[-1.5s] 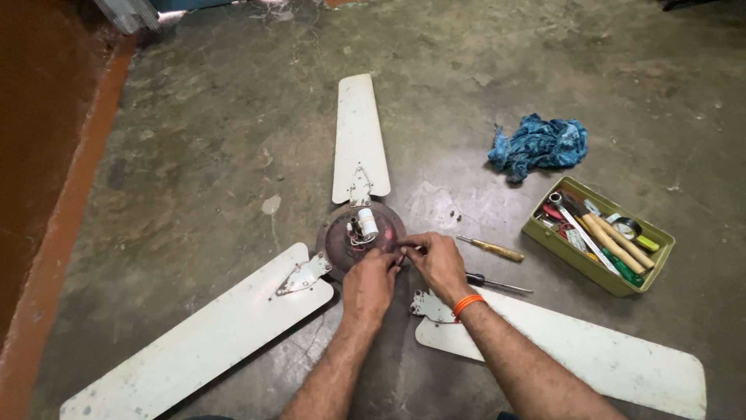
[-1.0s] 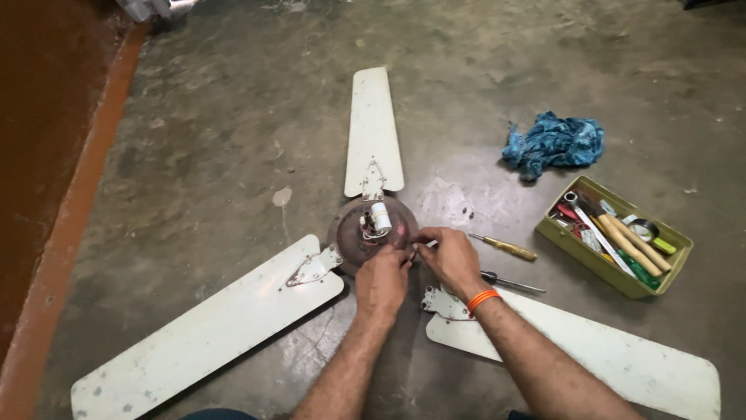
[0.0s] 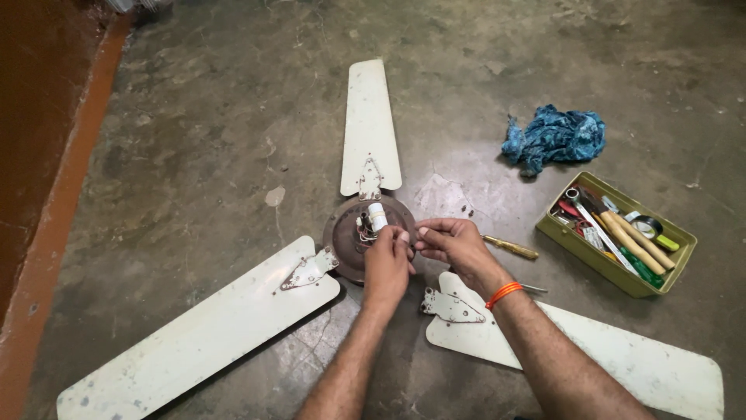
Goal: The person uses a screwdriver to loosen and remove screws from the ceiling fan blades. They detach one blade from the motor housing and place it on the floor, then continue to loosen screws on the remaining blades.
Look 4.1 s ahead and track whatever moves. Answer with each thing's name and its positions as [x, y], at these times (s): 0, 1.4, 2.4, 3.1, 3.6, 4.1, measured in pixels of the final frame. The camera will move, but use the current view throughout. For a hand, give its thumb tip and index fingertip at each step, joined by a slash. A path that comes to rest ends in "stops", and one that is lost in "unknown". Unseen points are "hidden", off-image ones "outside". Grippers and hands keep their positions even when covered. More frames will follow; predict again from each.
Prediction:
small metal washers: [414, 233] [422, 233] [477, 217] stops
left hand: [405, 234]/[407, 237] [402, 228]/[401, 225] [367, 227]/[358, 214] stops
right hand: [424, 231]/[418, 228] [430, 228]/[425, 226] [482, 218]/[478, 214] [487, 217]/[482, 211] [474, 199]/[475, 196] [410, 218]/[406, 212]

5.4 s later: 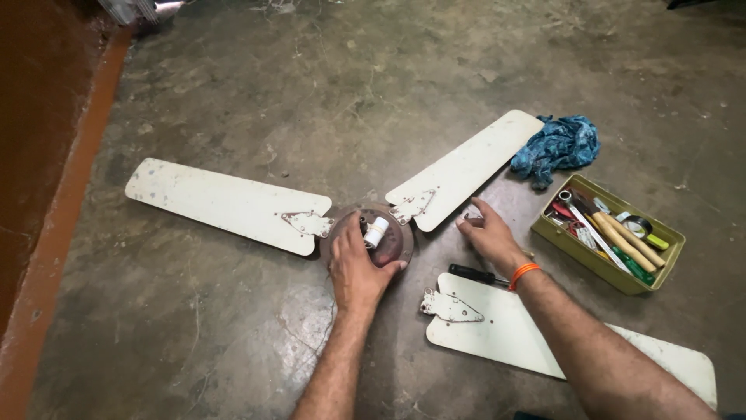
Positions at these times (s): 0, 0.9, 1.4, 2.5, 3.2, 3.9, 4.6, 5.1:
black-handled screwdriver: [490, 279] [490, 279] [503, 288] [469, 271] [422, 201] [406, 215] [404, 217] [397, 223]
left hand: [401, 265]/[354, 212] [385, 276]/[356, 220] [381, 282]/[357, 220] [392, 275]/[397, 241] [384, 288]/[400, 250] [393, 261]/[340, 210] [380, 259]/[355, 231] [382, 259]/[356, 231]
right hand: [456, 219]/[470, 196] [473, 227]/[466, 238] [485, 261]/[481, 261] [468, 241]/[466, 220] [423, 200]/[443, 180] [411, 211]/[430, 186] [402, 217]/[419, 175] [398, 224]/[399, 193]

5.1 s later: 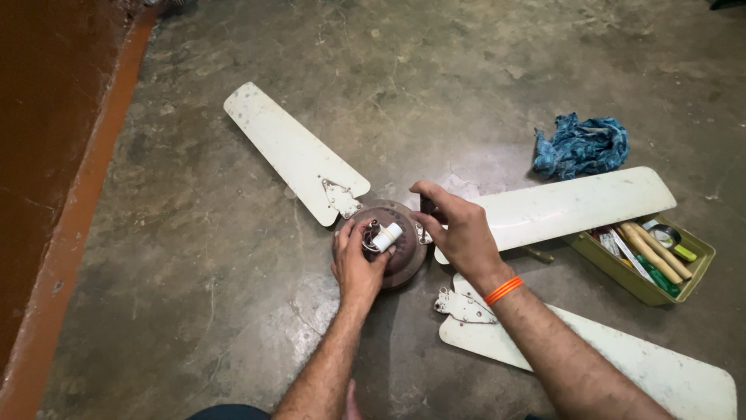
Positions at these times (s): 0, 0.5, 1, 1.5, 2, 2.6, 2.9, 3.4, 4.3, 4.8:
left hand: [393, 251]/[369, 222] [403, 256]/[363, 214] [404, 257]/[416, 230] [420, 273]/[416, 242] [419, 271]/[416, 237] [420, 270]/[414, 239] [420, 250]/[411, 230] [420, 246]/[418, 230] stops
right hand: [413, 216]/[416, 185] [417, 218]/[423, 190] [418, 219]/[416, 186] [416, 218]/[414, 186] [418, 215]/[419, 189] [426, 200]/[424, 166] [422, 204]/[416, 178] [425, 202]/[422, 171] [430, 198]/[420, 175] [416, 209]/[420, 181]

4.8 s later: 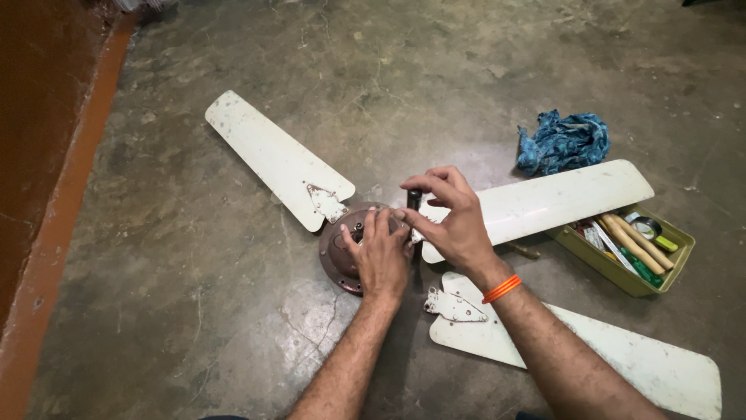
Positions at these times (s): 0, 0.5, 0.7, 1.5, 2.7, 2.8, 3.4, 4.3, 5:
black-handled screwdriver: [413, 210] [416, 211] [415, 211] [430, 208] [429, 227] [429, 227] [429, 226] [431, 224] [431, 215]
small dark blade screw: hidden hidden hidden [413, 242] [292, 248] [291, 252] [293, 273] [297, 273] [299, 273]
left hand: [406, 246]/[406, 231] [407, 247]/[407, 230] [407, 247]/[407, 230] [411, 242]/[406, 230] [292, 248]/[290, 243] [292, 254]/[289, 247] [286, 272]/[290, 265] [292, 277]/[292, 265] [293, 274]/[290, 262]
right hand: [403, 211]/[406, 184] [409, 206]/[406, 183] [417, 200]/[407, 177] [431, 190]/[441, 151] [431, 201]/[441, 171] [432, 201]/[442, 171] [431, 201]/[442, 171] [432, 199]/[444, 170] [435, 191]/[438, 171]

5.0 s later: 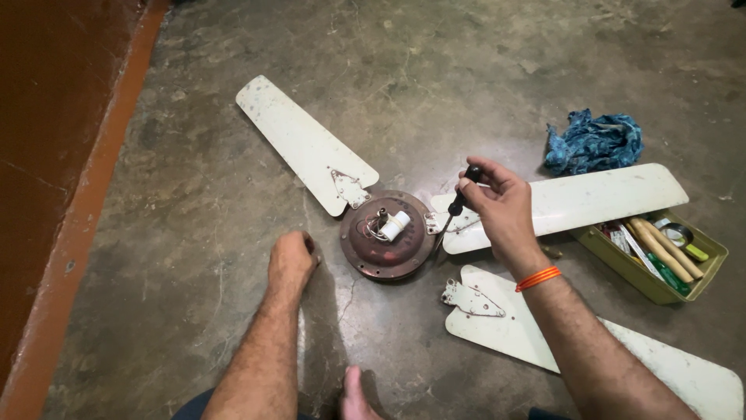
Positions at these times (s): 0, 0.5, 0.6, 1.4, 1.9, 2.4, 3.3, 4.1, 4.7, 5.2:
black-handled screwdriver: [457, 205] [453, 183] [451, 185] [445, 192] [443, 188] [441, 190] [438, 190] [426, 193] stops
left hand: [312, 256]/[309, 244] [363, 186]/[356, 178] [387, 196]/[377, 181] [383, 216]/[393, 203] [385, 216]/[392, 204] [384, 216]/[392, 204] [383, 217]/[393, 205] [384, 219]/[391, 207] [404, 257]/[381, 205] [405, 266]/[380, 208]
right hand: [463, 181]/[468, 160] [460, 170]/[469, 152] [456, 173]/[466, 155] [443, 183]/[461, 166] [438, 177]/[456, 162] [437, 179]/[455, 163] [431, 180]/[453, 164] [422, 195]/[422, 162] [423, 186]/[429, 156] [414, 195]/[419, 163]

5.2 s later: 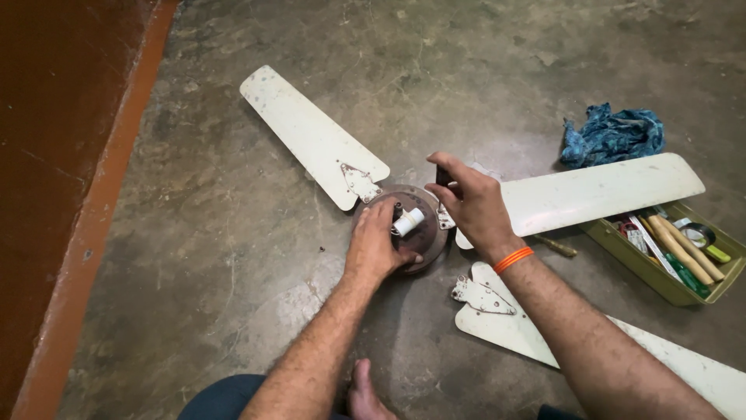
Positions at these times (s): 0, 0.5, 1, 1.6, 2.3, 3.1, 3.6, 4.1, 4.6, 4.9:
black-handled screwdriver: [442, 184] [433, 191] [456, 184] [452, 186] [454, 184] stops
right hand: [429, 188]/[434, 157] [431, 200]/[418, 169] [447, 181]/[463, 147] [442, 185]/[454, 148] [443, 181]/[456, 154] [446, 183]/[450, 159] [444, 175]/[458, 153] [435, 182]/[454, 153] [445, 180]/[461, 162] [449, 179]/[466, 162]

